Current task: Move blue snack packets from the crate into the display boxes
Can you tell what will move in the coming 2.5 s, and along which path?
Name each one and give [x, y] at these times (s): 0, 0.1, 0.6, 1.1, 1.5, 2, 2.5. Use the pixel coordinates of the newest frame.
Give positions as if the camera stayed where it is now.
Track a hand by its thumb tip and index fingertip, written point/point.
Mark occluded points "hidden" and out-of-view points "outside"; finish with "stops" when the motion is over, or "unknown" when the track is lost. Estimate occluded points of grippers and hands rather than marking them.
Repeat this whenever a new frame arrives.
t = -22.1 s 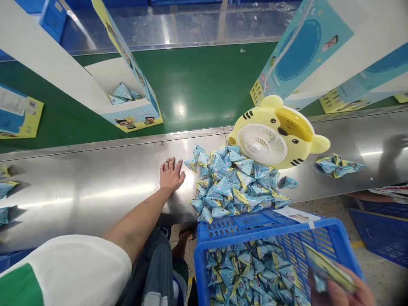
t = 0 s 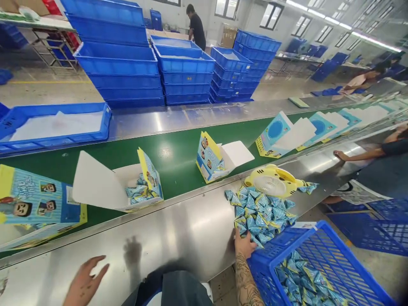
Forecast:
blue pyramid snack packet: hidden hidden [185, 242] [109, 200] hidden hidden hidden
blue pyramid snack packet: hidden hidden [232, 224] [231, 221] [229, 223] [226, 202] [237, 193]
right hand: [238, 228]/[248, 231] [240, 227]/[247, 231] [192, 254]/[185, 238] [228, 225]/[228, 216] [227, 226]/[227, 217] [220, 206]/[218, 197] [230, 194]/[230, 185]

